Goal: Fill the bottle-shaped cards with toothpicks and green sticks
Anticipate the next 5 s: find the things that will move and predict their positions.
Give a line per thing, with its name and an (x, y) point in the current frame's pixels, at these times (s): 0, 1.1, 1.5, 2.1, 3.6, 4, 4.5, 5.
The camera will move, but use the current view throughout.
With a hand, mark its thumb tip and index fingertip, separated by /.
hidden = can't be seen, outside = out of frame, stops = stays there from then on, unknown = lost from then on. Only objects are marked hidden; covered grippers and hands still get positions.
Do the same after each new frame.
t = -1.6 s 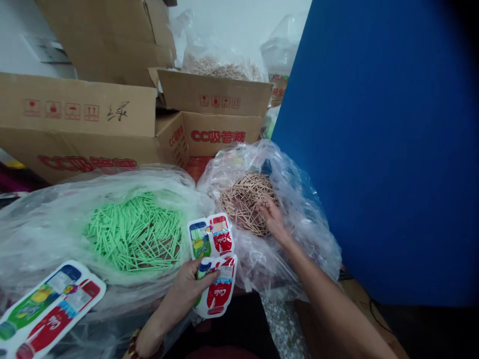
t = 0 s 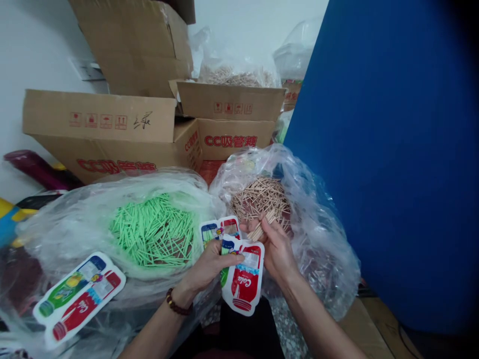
bottle-shaped cola pouch: (242, 274) (240, 265) (239, 258) (232, 250) (219, 264) (220, 254) (222, 249) (223, 255)
bunch of tan sticks: (262, 225) (259, 231) (247, 244) (242, 239) (225, 252) (229, 241) (228, 236) hidden
left hand: (245, 258)/(246, 254) (244, 254)/(245, 247) (243, 246)/(242, 242) (231, 246)/(228, 231) (220, 263)/(221, 252) (210, 251)/(204, 233) (206, 272)/(210, 246) (96, 285)/(95, 271)
right hand: (262, 219)/(260, 219) (256, 228)/(252, 227) (251, 231)/(241, 219) (237, 248)/(237, 237) (226, 262)/(225, 254) (230, 248)/(232, 246) (235, 240)/(241, 238) (166, 262)/(170, 261)

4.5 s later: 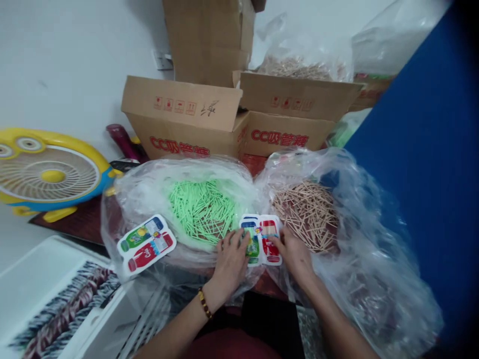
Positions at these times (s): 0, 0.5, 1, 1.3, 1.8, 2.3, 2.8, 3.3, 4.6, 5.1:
bottle-shaped cola pouch: (147, 244) (147, 244) (147, 244) (147, 244) (142, 239) (134, 229) (143, 234) (157, 276) (198, 283) (206, 292)
bunch of green sticks: hidden hidden hidden hidden hidden (204, 227) (201, 227) (206, 222) (202, 238) (225, 225)
left hand: (246, 257)/(252, 235) (160, 238)/(160, 227) (148, 233)/(143, 223) (145, 230)/(143, 225) (135, 223)/(139, 220) (125, 217)/(128, 215) (129, 227)/(132, 225) (148, 256)/(153, 252) (197, 252)/(192, 261) (198, 255)/(191, 272)
right hand: (276, 236)/(281, 236) (213, 237)/(215, 237) (210, 233)/(211, 230) (210, 229)/(213, 226) (209, 212)/(207, 212) (202, 221)/(202, 225) (198, 225)/(198, 227) (199, 219)/(201, 224) (203, 241)/(204, 247) (230, 211)/(229, 212)

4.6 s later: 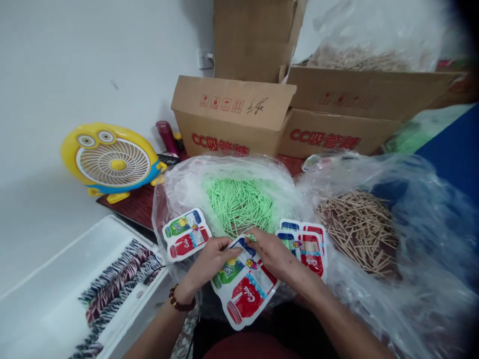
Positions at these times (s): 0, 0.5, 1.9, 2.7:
bottle-shaped cola pouch: (244, 282) (255, 294) (275, 256) (299, 264)
bunch of green sticks: (248, 237) (280, 229) (264, 240) hidden
left hand: (242, 251)/(236, 259) (245, 254)/(237, 269) (267, 251)/(268, 242) (306, 263)/(301, 256)
right hand: (249, 241)/(250, 247) (288, 215)/(284, 216) (280, 245)/(282, 252) (313, 254)/(311, 259)

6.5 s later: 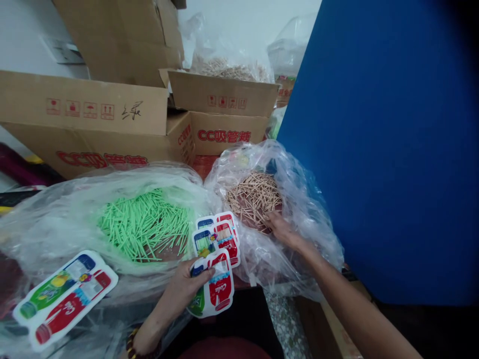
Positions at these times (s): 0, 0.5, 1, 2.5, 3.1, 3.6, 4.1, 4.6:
bottle-shaped cola pouch: (212, 284) (212, 282) (211, 285) (219, 286) (222, 298) (216, 283) (208, 272) (207, 267)
bunch of tan sticks: hidden hidden (272, 216) (273, 216) (233, 240) (230, 244) (218, 257) (216, 254)
left hand: (217, 270)/(216, 272) (216, 269)/(215, 272) (215, 269)/(215, 274) (225, 270)/(225, 274) (224, 278)/(226, 276) (221, 266)/(221, 266) (211, 258)/(210, 259) (208, 262)/(206, 248)

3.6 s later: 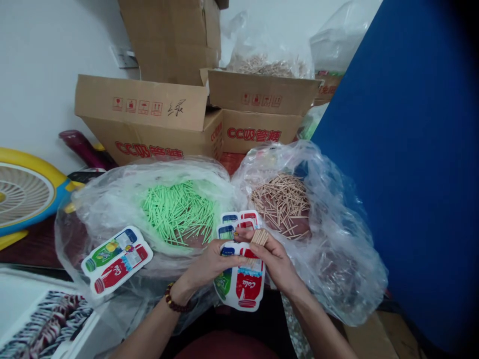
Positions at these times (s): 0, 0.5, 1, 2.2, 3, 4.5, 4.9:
bottle-shaped cola pouch: (241, 276) (234, 264) (233, 260) (237, 258) (229, 262) (233, 273) (233, 276)
bunch of tan sticks: (258, 241) (245, 252) (242, 248) (245, 247) (235, 250) (243, 262) (243, 265)
left hand: (248, 261)/(246, 261) (238, 252)/(235, 252) (235, 255)/(232, 241) (241, 255)/(240, 248) (237, 253)/(237, 247) (244, 265)/(243, 264) (246, 267)/(244, 268)
right hand: (254, 245)/(249, 236) (247, 256)/(242, 240) (238, 259)/(236, 246) (247, 257)/(246, 253) (288, 225)/(286, 229) (251, 240)/(249, 242) unknown

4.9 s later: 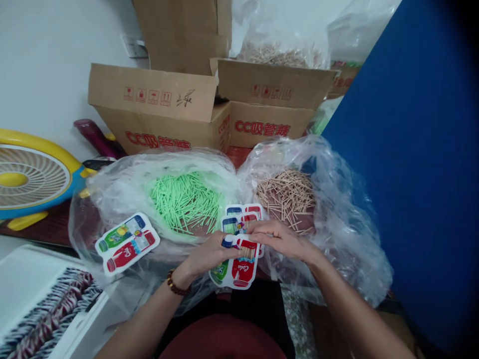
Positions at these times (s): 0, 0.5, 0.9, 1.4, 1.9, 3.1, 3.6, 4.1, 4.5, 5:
bottle-shaped cola pouch: (236, 262) (238, 266) (236, 263) (239, 252) (243, 237) (237, 240) stops
bottle-shaped cola pouch: (127, 243) (127, 243) (127, 243) (127, 243) (127, 243) (127, 243) (127, 243) (127, 243) (124, 239) (112, 224)
bunch of tan sticks: (246, 253) (249, 257) (248, 256) (250, 243) hidden hidden hidden hidden hidden hidden
left hand: (249, 255)/(246, 257) (250, 258)/(248, 259) (251, 257)/(248, 258) (244, 240)/(243, 231) (236, 261)/(245, 244) (129, 233)/(123, 225) (130, 230)/(127, 225) (119, 222)/(123, 222) (112, 219)/(117, 222) (93, 213)/(100, 212)

